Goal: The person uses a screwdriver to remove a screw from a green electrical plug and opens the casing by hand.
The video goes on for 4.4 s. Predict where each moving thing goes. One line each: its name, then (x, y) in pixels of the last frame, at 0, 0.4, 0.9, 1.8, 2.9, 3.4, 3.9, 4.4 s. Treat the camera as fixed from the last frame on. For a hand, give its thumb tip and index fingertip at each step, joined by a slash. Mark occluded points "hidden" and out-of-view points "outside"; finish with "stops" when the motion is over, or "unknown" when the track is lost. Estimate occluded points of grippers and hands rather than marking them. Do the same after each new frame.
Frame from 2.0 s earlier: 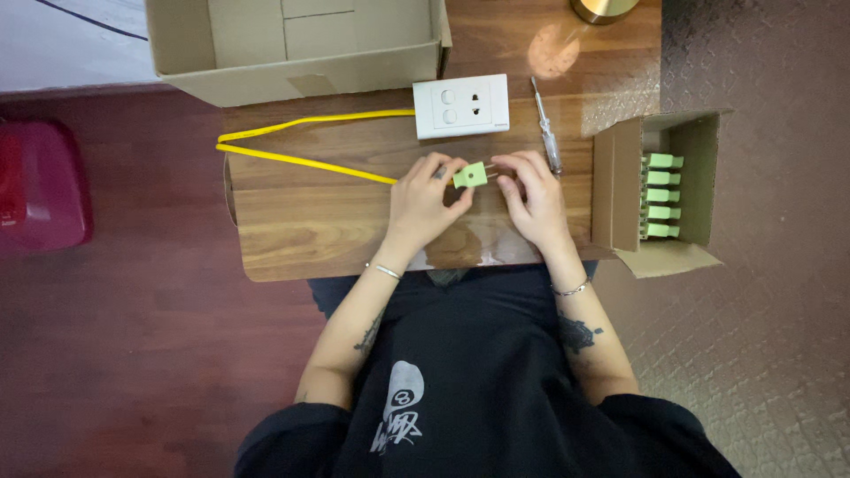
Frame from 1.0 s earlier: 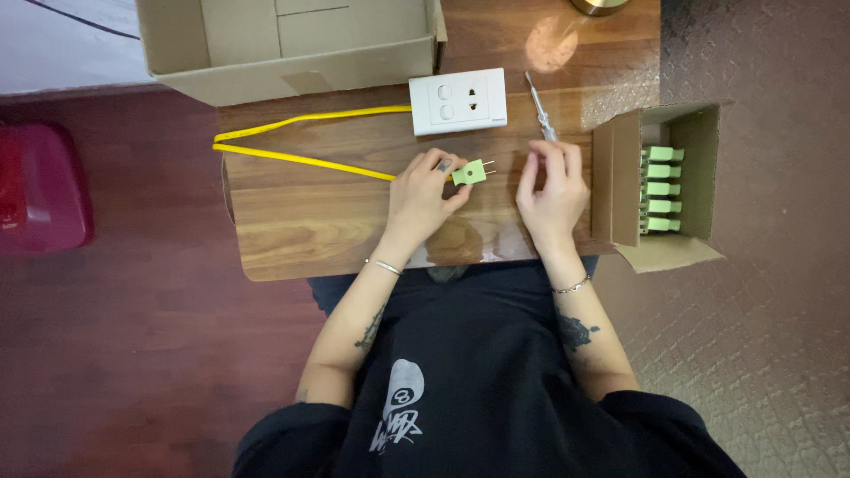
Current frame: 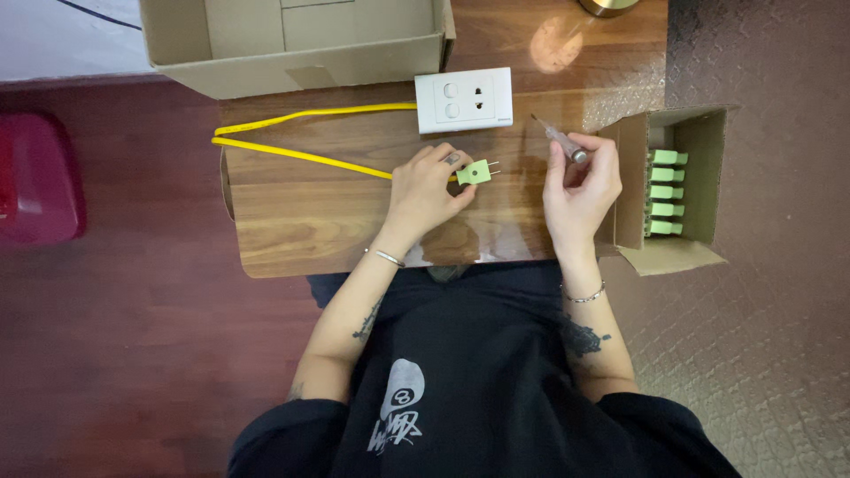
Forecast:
clear-handled screwdriver: (562, 139) (555, 134) (551, 135) (499, 158) (482, 164) (479, 168) (481, 169) (514, 162)
right hand: (557, 144)/(574, 139) (555, 145)/(568, 142) (554, 145)/(567, 143) (485, 155)/(505, 148) (484, 168)/(465, 155) (474, 174)/(471, 161) (472, 177)/(476, 157) (506, 163)/(519, 148)

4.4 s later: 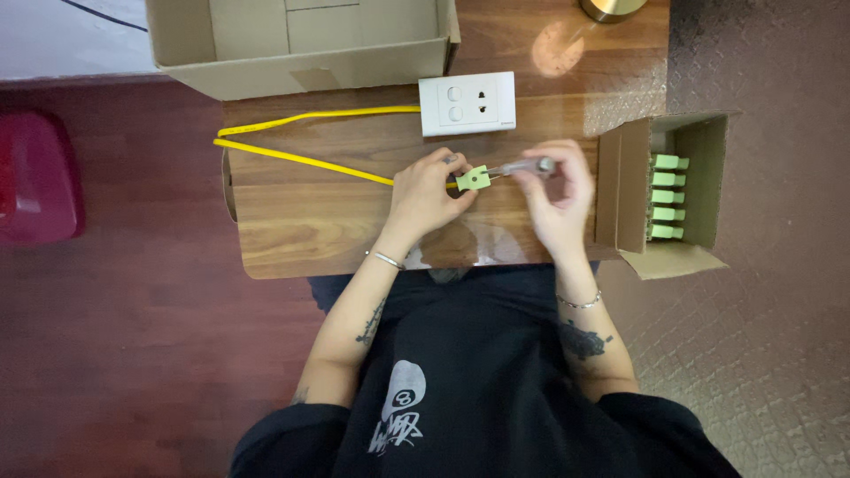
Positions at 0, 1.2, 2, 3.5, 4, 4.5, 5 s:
clear-handled screwdriver: (519, 166) (543, 118) stops
green plug cover: (474, 178) (478, 183) (474, 192) (484, 169) (483, 168) (497, 160) (499, 159)
left hand: (473, 196)/(467, 178) (474, 202)/(474, 179) (455, 205)/(454, 183) (449, 198)/(451, 194) stops
right hand: (511, 167)/(525, 152) (527, 165)/(524, 159) (477, 202)/(480, 181) (499, 173)/(490, 162) (499, 171)/(488, 164) (511, 170)/(496, 162) (502, 182)/(498, 179)

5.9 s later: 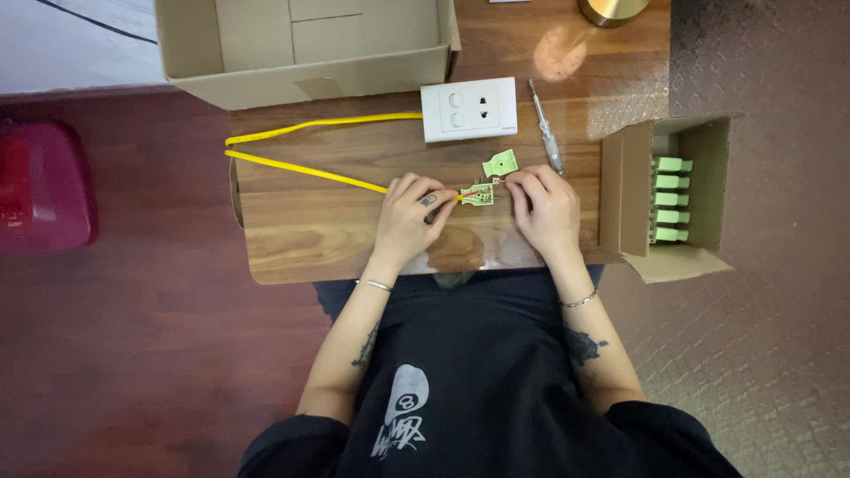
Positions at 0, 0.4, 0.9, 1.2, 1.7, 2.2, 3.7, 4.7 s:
left hand: (452, 201)/(453, 198) (451, 202)/(453, 198) (451, 202)/(453, 198) (451, 202)/(453, 198) (452, 200)/(453, 198) (452, 200)/(453, 198) (460, 157)/(471, 155) (461, 185)/(457, 177)
right hand: (511, 183)/(508, 183) (514, 181)/(513, 179) (501, 198)/(501, 193) (499, 203)/(499, 197) (512, 189)/(513, 187) (510, 191)/(511, 185) (488, 205)/(491, 184) (505, 193)/(506, 186)

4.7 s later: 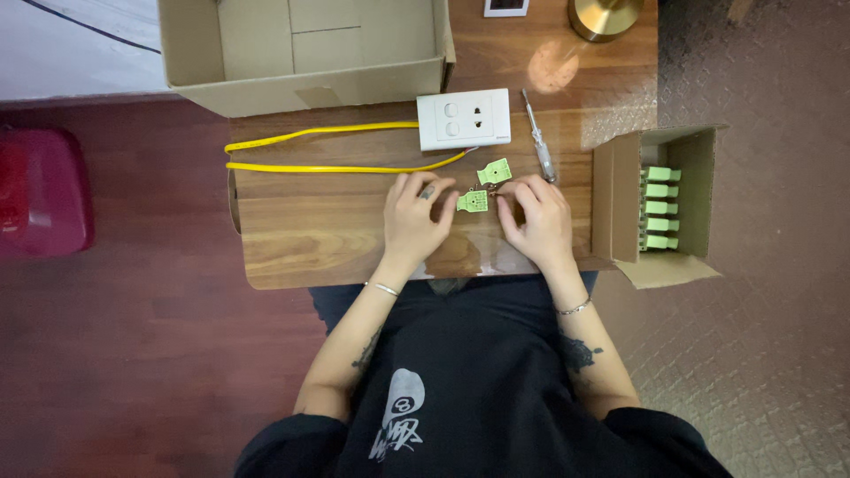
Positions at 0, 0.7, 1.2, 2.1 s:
left hand: (456, 192)/(452, 185) (468, 217)/(465, 195) (468, 215)/(465, 194) (406, 431)/(398, 426)

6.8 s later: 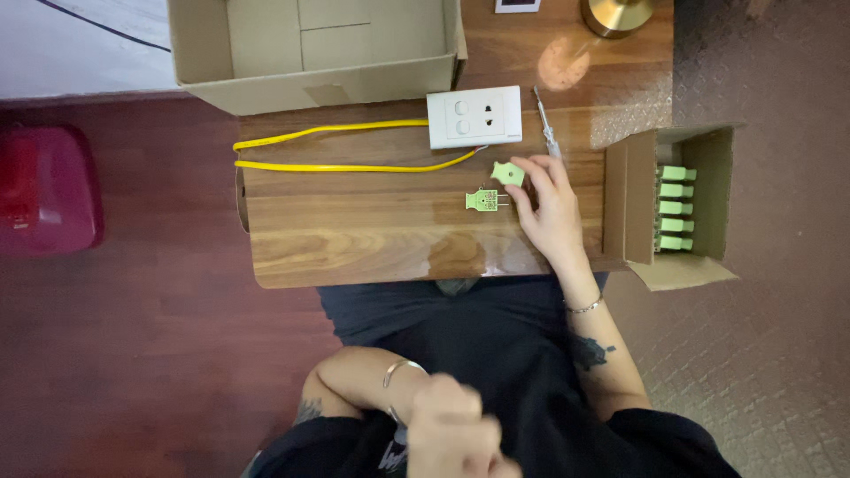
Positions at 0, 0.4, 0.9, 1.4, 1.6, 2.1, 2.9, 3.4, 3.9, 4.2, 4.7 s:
green plug cover: (509, 173) (487, 197) (482, 199) (482, 203) (484, 198) hidden hidden hidden hidden hidden hidden
left hand: (504, 422)/(467, 446) (471, 221)/(469, 211) (465, 215)/(464, 189) (474, 212)/(473, 199) (476, 208)/(478, 197) (470, 209)/(474, 198) (455, 193)/(458, 192) (458, 189)/(456, 185) (473, 199)/(469, 194) (479, 204)/(478, 201) (480, 208)/(480, 197)
right hand: (511, 185)/(513, 161) (490, 209)/(490, 183) (484, 210)/(485, 186) (486, 215)/(485, 196) (490, 208)/(490, 192) (488, 212)/(491, 199) (489, 211)/(490, 200) (488, 209)/(489, 199) (488, 210)/(489, 194) stops

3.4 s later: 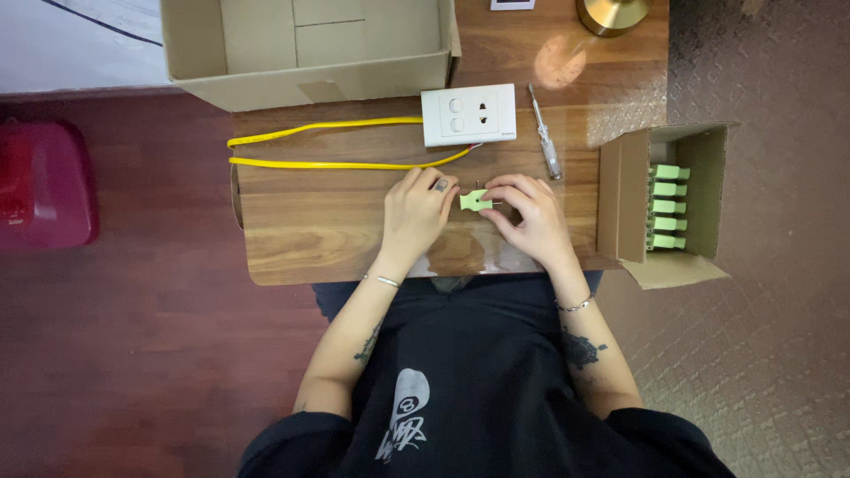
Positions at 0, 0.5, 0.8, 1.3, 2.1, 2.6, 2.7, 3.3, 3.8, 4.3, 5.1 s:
green plug cover: hidden hidden hidden hidden hidden (472, 195) (469, 187) (468, 169) stops
green plug base: (477, 200) (480, 200) (483, 201) (483, 201) (479, 200) (471, 191) (465, 183) (468, 172) (470, 174) (463, 171) (470, 173)
metal plug prong: hidden hidden hidden hidden hidden (493, 185) (486, 171) (483, 154) stops
left hand: (454, 189)/(452, 185) (468, 199)/(465, 194) (474, 204)/(473, 201) (475, 208)/(476, 198) (467, 211)/(476, 200) (468, 206)/(472, 189) (466, 199)/(466, 180) (467, 179)/(467, 169) stops
right hand: (483, 210)/(485, 200) (484, 210)/(485, 194) (484, 211)/(486, 193) (484, 210)/(486, 192) (485, 212)/(486, 189) (501, 188)/(498, 174) (500, 186)/(496, 173) (481, 187)/(483, 181) (492, 173)/(491, 175) (472, 175)/(474, 174) (538, 151)/(546, 143)

